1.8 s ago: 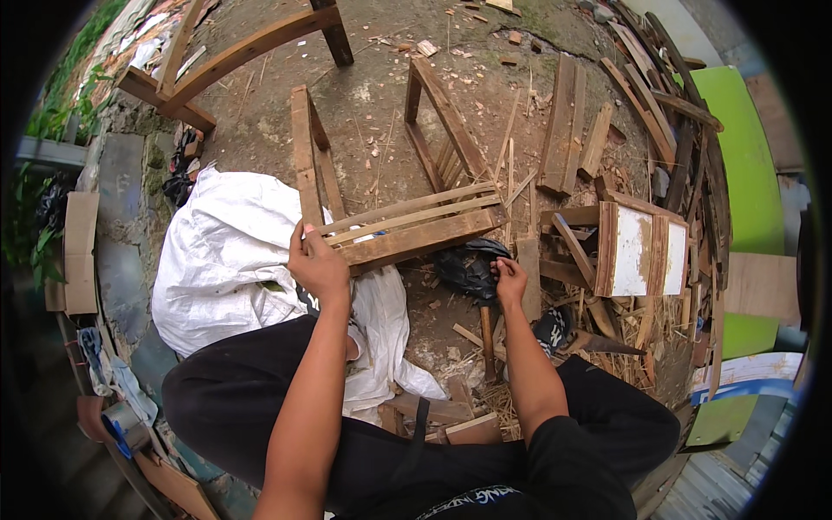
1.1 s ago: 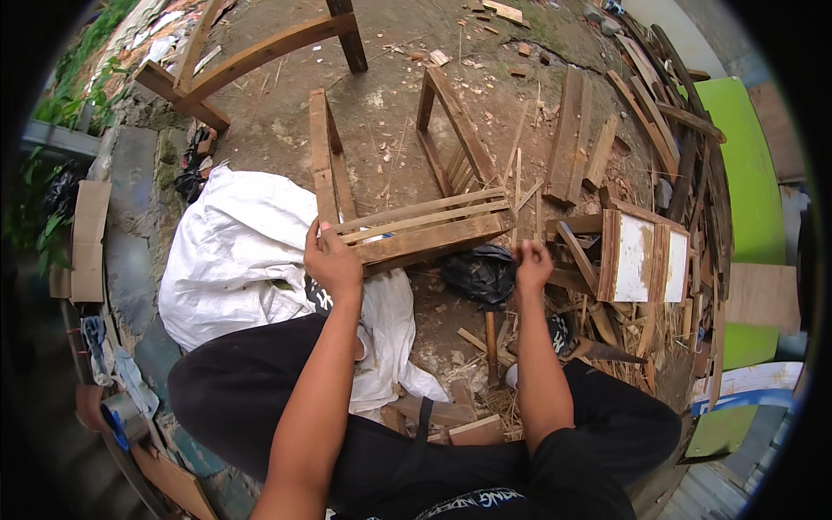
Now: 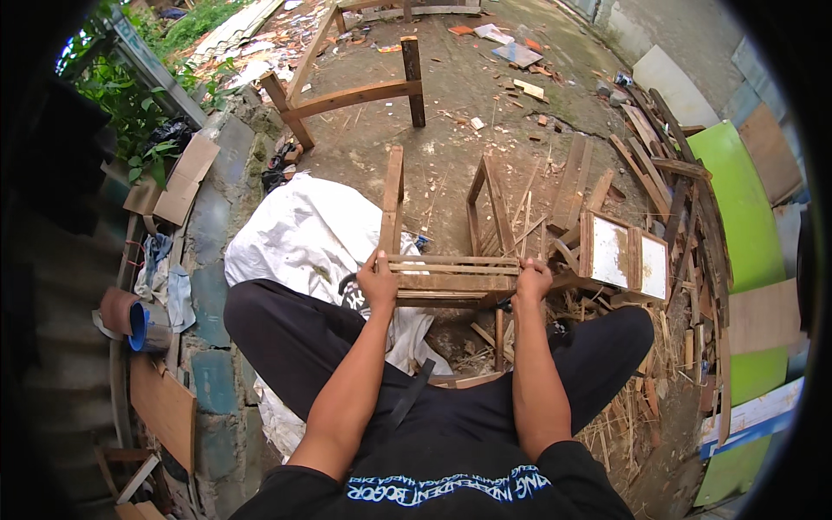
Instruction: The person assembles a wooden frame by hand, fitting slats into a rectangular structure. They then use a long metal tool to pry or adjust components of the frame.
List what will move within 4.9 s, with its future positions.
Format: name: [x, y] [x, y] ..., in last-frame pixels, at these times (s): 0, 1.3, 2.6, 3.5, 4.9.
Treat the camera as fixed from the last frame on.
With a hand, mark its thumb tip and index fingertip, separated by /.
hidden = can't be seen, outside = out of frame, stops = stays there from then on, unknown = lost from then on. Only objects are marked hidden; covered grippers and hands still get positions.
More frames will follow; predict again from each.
slatted wooden frame: [452, 273] [448, 290] [451, 289] [434, 287] [440, 291]
left hand: [382, 251]/[379, 248] [387, 268]/[388, 259] [390, 282]/[389, 272] [392, 278]/[387, 274] [379, 279]/[376, 277]
right hand: [529, 258]/[530, 261] [400, 275]/[398, 267] [402, 280]/[392, 271] [435, 254]/[431, 247] [493, 342]/[503, 336]

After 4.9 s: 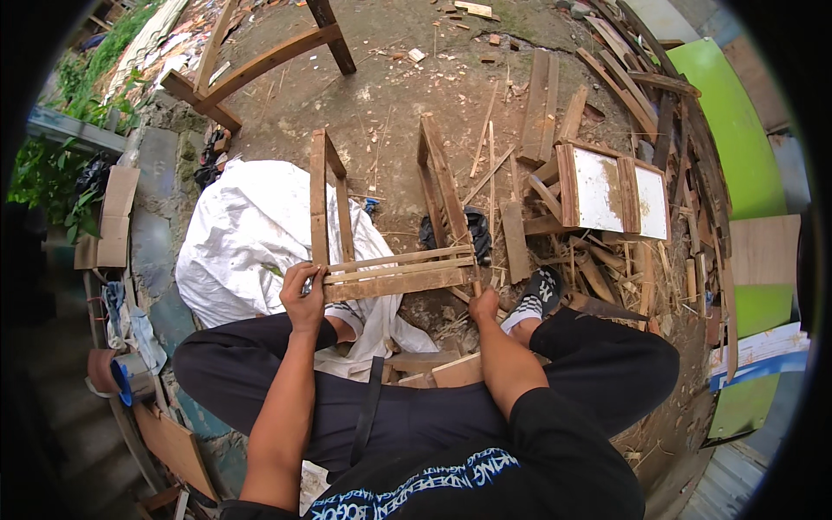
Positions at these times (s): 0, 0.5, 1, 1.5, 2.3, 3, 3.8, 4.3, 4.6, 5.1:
hammer with wooden handle: [477, 289] [519, 252] [440, 173] [350, 264] [341, 269] [353, 268] [342, 276] [347, 278] [363, 253] [382, 242]
left hand: [322, 269]/[317, 269] [328, 266]/[324, 265] [339, 263]/[333, 260] [339, 266]/[332, 263] [338, 267]/[331, 264] [339, 272]/[329, 258] stops
right hand: [474, 298]/[484, 288] [505, 254]/[507, 264] [432, 211]/[434, 186] [371, 284]/[343, 252] [366, 294]/[333, 265] [377, 292]/[352, 262] [367, 300]/[332, 272] [376, 296]/[345, 271] [382, 278]/[358, 247] [396, 262]/[379, 231]

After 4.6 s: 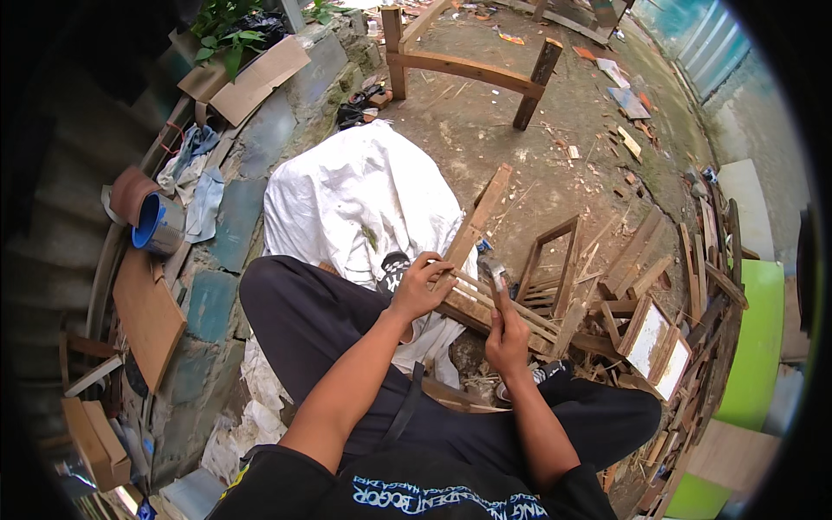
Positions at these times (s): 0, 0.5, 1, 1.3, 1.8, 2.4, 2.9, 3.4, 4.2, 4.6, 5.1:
hammer with wooden handle: [498, 286] [509, 286] [507, 286] [507, 285] [505, 286] [497, 294] [501, 289] [514, 282] [475, 300] [486, 283] [483, 267]
left hand: [454, 280]/[454, 266] [455, 280]/[457, 268] [454, 280]/[455, 267] [450, 280]/[452, 269] [449, 282]/[451, 271] [440, 289]/[453, 268] [443, 288]/[442, 263] [493, 338]/[490, 295] [454, 337]/[465, 308] [461, 331]/[468, 309] [464, 299]/[465, 294]
right hand: [496, 314]/[502, 281] [507, 308]/[514, 277] [507, 305]/[514, 274] [505, 305]/[513, 275] [504, 306]/[510, 278] [503, 312]/[506, 290] [500, 300]/[507, 294] [524, 294]/[530, 285] [494, 297]/[494, 283] [500, 292]/[505, 274] [485, 290]/[495, 281]

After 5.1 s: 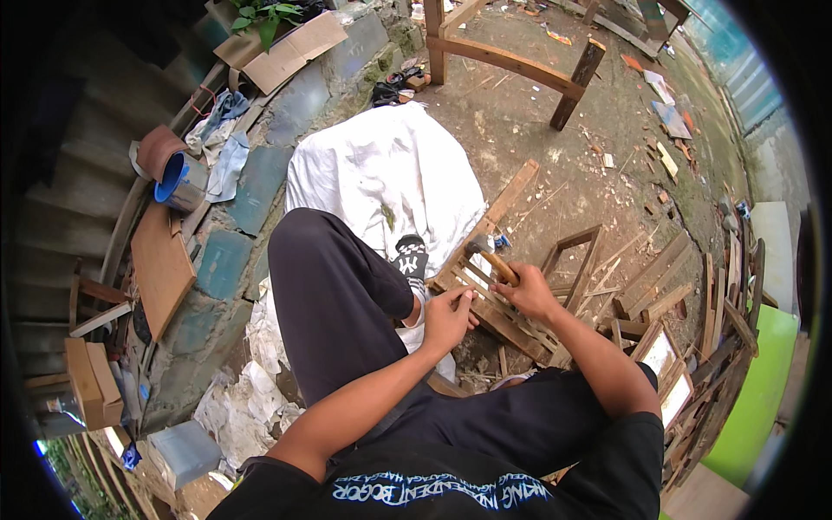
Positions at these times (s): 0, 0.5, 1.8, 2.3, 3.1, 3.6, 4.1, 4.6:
hammer with wooden handle: [495, 263] [507, 258] [500, 263] [500, 263] [503, 264] [551, 237] [575, 242] [517, 288]
left hand: [470, 292]/[473, 288] [464, 272]/[459, 258] [447, 270]/[460, 261] [453, 268]/[459, 261] [459, 265]/[457, 259] stops
right hand: [494, 286]/[506, 280] [496, 282]/[509, 283] [490, 289]/[501, 284] [488, 293]/[502, 280] [493, 287]/[504, 281] [536, 252]/[540, 260] [558, 258]/[560, 265] [506, 310]/[522, 301]

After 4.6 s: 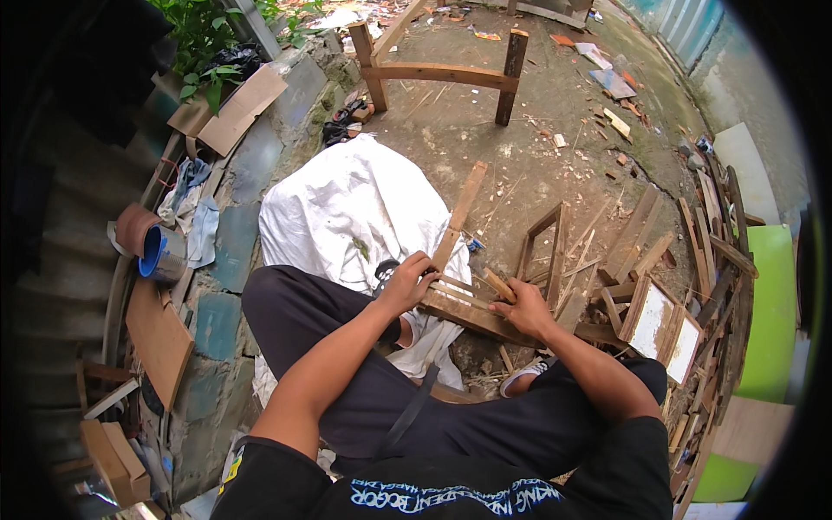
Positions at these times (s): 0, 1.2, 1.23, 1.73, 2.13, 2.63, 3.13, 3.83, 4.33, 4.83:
hammer with wooden handle: [497, 283] [491, 284] [490, 282] [457, 272] [462, 267] [461, 270] [462, 267] [460, 272] [463, 274] [466, 268]
right hand: [491, 306]/[505, 295] [492, 301]/[502, 289] [491, 299]/[499, 288] [472, 287]/[471, 273] [477, 286]/[475, 271] [476, 287]/[472, 271] stops

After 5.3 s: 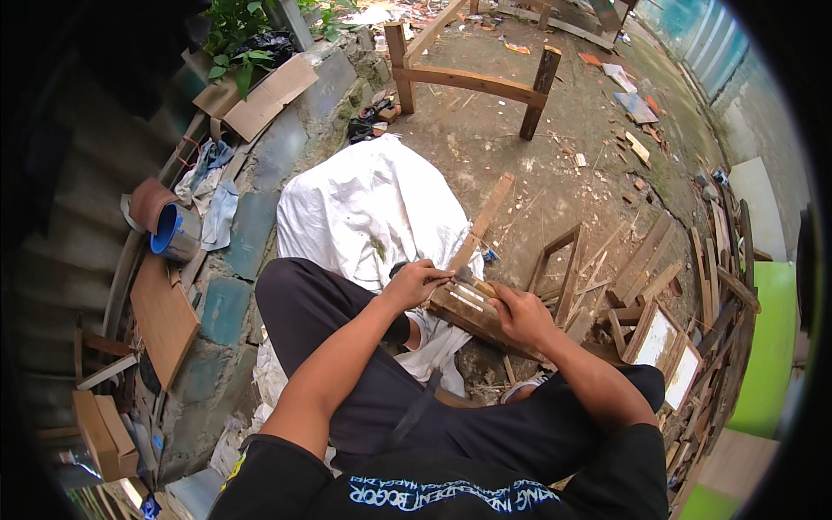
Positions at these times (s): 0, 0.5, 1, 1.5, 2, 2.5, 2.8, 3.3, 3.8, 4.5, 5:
hammer with wooden handle: [478, 285] [483, 275] [472, 278] [496, 261] [480, 269] [476, 270] [478, 273] [611, 224] [607, 337] [560, 350] hidden
left hand: [443, 283]/[449, 275] [447, 287]/[448, 265] [445, 286]/[449, 265] [444, 284]/[447, 265] [441, 284]/[445, 266] [442, 282]/[444, 267] [441, 281]/[443, 266] [457, 267]/[455, 241] [467, 255]/[451, 234] [456, 255]/[441, 247] [457, 255]/[444, 248]
right hand: [495, 302]/[490, 281] [497, 306]/[486, 273] [493, 306]/[475, 274] [502, 294]/[491, 262] [499, 296]/[486, 264] [497, 298]/[483, 268] [496, 303]/[478, 269] [606, 247]/[618, 220] [596, 345]/[596, 348] [555, 360]/[559, 364] [547, 336]/[554, 330]

